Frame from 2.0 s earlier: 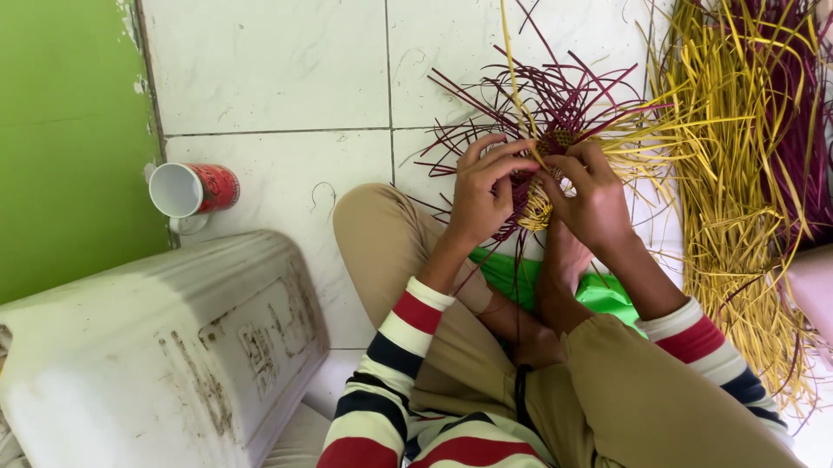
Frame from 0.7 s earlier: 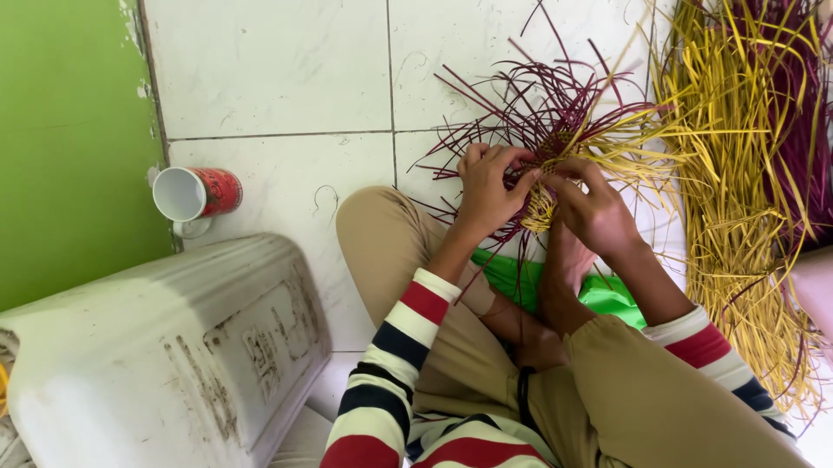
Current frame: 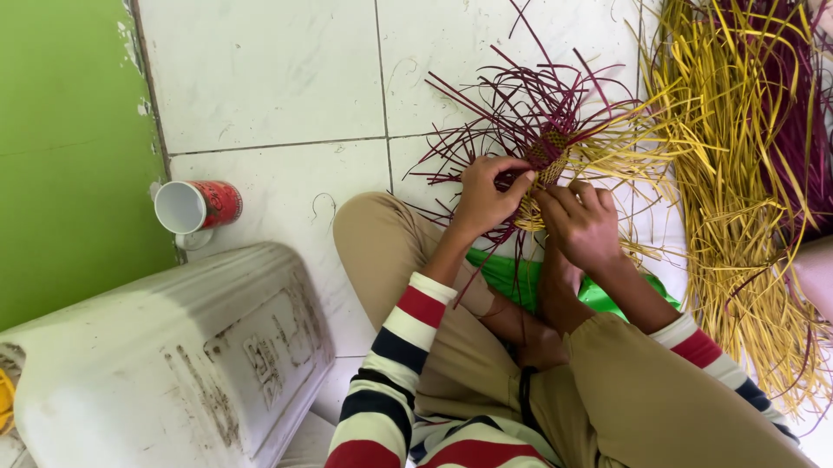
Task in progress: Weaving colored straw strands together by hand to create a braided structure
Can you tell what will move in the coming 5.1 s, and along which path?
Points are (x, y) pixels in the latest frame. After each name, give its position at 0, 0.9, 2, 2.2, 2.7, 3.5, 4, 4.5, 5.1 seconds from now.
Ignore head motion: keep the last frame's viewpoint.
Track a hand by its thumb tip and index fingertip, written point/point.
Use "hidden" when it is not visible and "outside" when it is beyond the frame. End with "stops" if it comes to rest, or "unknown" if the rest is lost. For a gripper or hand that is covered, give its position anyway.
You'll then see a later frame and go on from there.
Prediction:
left hand: (536, 172)/(534, 168) (538, 164)/(533, 166) (526, 167)/(525, 170) (528, 169)/(527, 172) (524, 162)/(528, 170) (522, 164)/(519, 167) (517, 164)/(519, 168) stops
right hand: (543, 199)/(540, 194) (541, 200)/(555, 203) (632, 243)/(654, 174) (614, 216)/(617, 183) (536, 195)/(549, 190) (545, 204)/(548, 200) (537, 216)/(526, 209) (579, 171)/(584, 132) (606, 126)/(571, 96)

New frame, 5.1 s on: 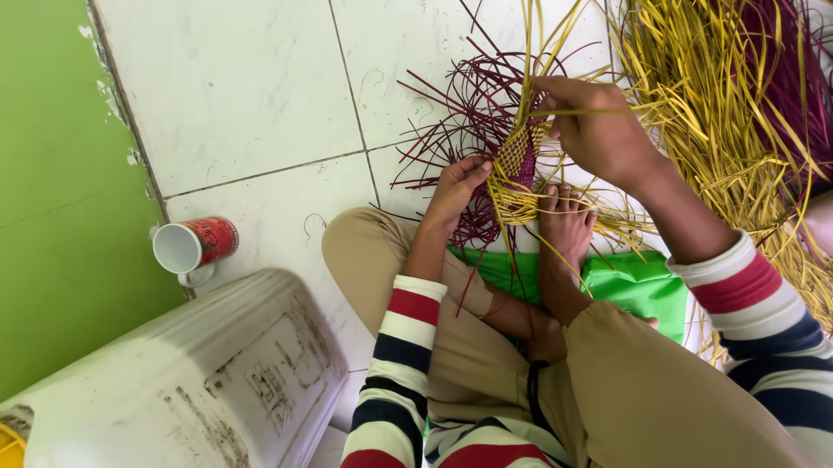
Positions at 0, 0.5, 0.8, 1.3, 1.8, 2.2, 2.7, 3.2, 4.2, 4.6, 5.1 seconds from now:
left hand: (492, 166)/(496, 167) (492, 166)/(496, 168) (493, 166)/(496, 169) (495, 165)/(498, 166) (500, 183)/(508, 168) (504, 176)/(505, 164) (507, 171)/(505, 163) (504, 170)/(506, 160) (500, 194)/(499, 188) (507, 181)/(507, 182) (476, 146)/(478, 141)
right hand: (569, 115)/(528, 90) (577, 99)/(545, 86) (567, 94)/(568, 103) (549, 134)/(547, 129) (509, 198)/(525, 192) (518, 183)/(528, 175) (536, 163)/(534, 169) (546, 103)/(529, 133) (504, 151)/(490, 134) (553, 155)/(551, 146) (505, 167)/(508, 158)

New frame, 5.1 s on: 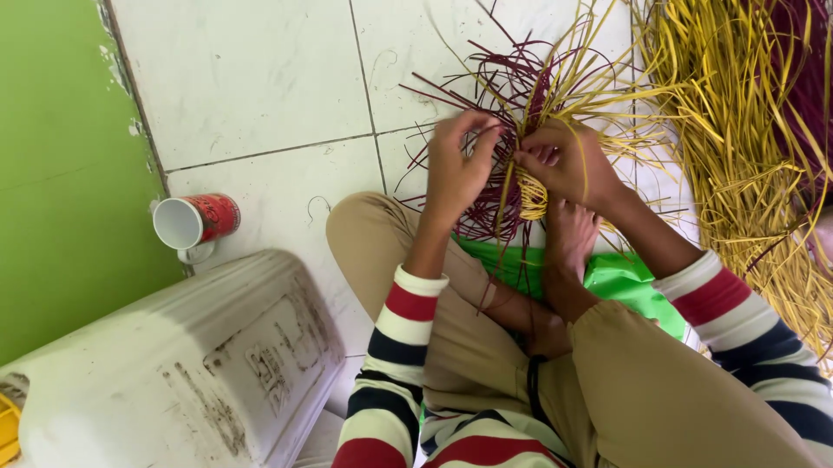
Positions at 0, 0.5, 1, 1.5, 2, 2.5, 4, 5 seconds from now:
left hand: (491, 132)/(494, 127) (528, 176)/(493, 163) (528, 168)/(516, 156) (514, 171)/(508, 164) (516, 184)/(512, 177) (523, 179)/(520, 161) (528, 171)/(522, 162) (534, 176)/(532, 166)
right hand: (518, 156)/(522, 147) (533, 138)/(534, 140) (539, 140)/(529, 136) (524, 182)/(531, 174) (534, 154)/(524, 147) (532, 117)/(528, 110) (574, 162)/(576, 164) (546, 137)/(545, 135)

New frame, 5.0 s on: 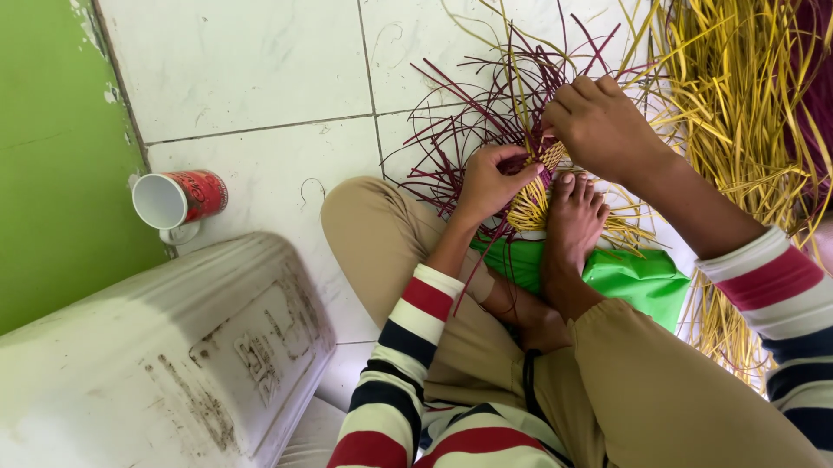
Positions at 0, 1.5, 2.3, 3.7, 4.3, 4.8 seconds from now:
left hand: (542, 168)/(541, 157) (532, 170)/(530, 156) stops
right hand: (558, 127)/(557, 125) (613, 85)/(565, 85) (562, 126)/(559, 127) (578, 87)/(583, 87) (642, 26)/(646, 35) (569, 203)/(570, 198)

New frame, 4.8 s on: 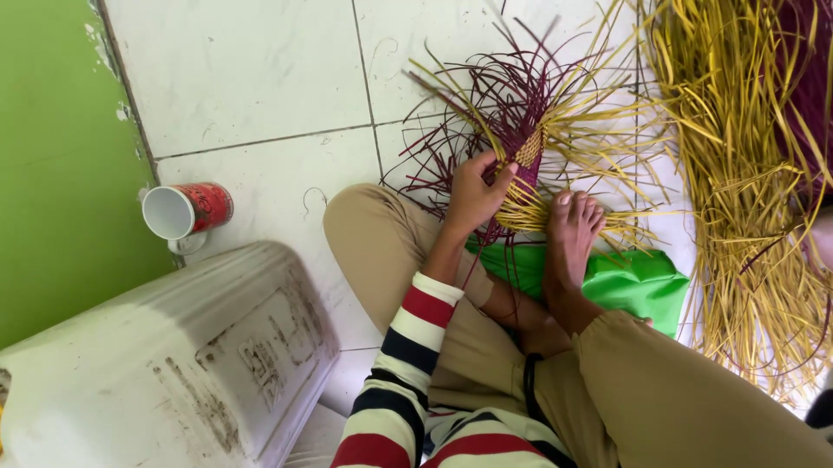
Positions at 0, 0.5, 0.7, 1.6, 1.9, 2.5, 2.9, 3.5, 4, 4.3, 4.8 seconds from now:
maroon and yellow straw weaving: (521, 162) (530, 160) (524, 166) (501, 167) (502, 168) (503, 165) (505, 165) (505, 174) stops
left hand: (521, 161)/(517, 164) (538, 166)/(533, 161) (531, 178)/(524, 175) (504, 176)/(495, 174) (497, 176)/(496, 161) (498, 182)/(496, 166) (502, 182)/(499, 161) (493, 168)/(491, 166) (492, 166)/(493, 164) (494, 166)/(495, 166) (487, 171)/(486, 167)
right hand: (562, 204)/(563, 199) (545, 206)/(541, 200) (567, 187)/(561, 186) (650, 180)/(647, 165) (571, 156)/(570, 145) (530, 89)/(532, 88) (531, 100)/(535, 100) (506, 159)/(496, 156) (511, 154)/(503, 147) (511, 160)/(503, 150) (514, 164)/(505, 146)

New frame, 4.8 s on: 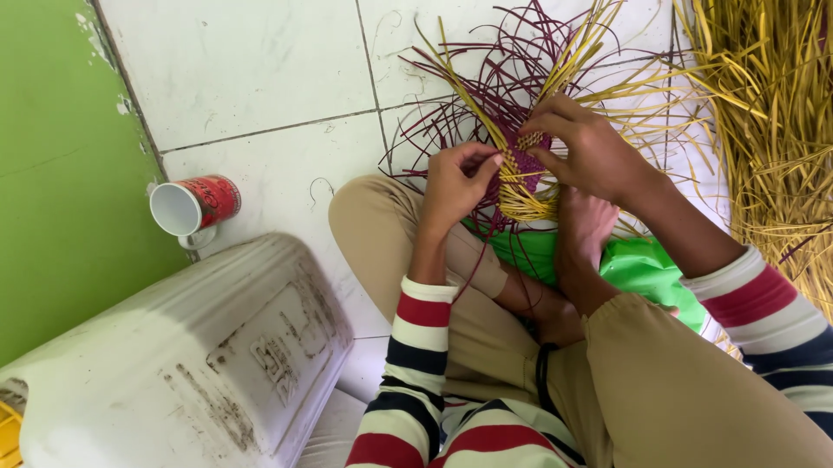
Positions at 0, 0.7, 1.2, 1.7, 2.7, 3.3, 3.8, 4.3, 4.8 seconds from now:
maroon and yellow straw weaving: (519, 164) (524, 160) (521, 163) (526, 156) (526, 155) (526, 149) (532, 193) (532, 132) (521, 164)
left hand: (502, 159)/(501, 155) (501, 134)/(478, 130) (520, 154)/(493, 147) (519, 148)/(512, 145) (520, 144)/(521, 139) (524, 147)/(513, 140) (523, 177)/(513, 172) (516, 136)/(507, 127) (513, 162)/(505, 150)
right hand: (532, 151)/(522, 132) (531, 141)/(523, 136) (525, 142)/(517, 138) (523, 139)/(518, 132) (528, 138)/(523, 133) (520, 170)/(521, 162) (541, 226)/(538, 206) (578, 185)/(588, 155) (561, 201)/(577, 179)

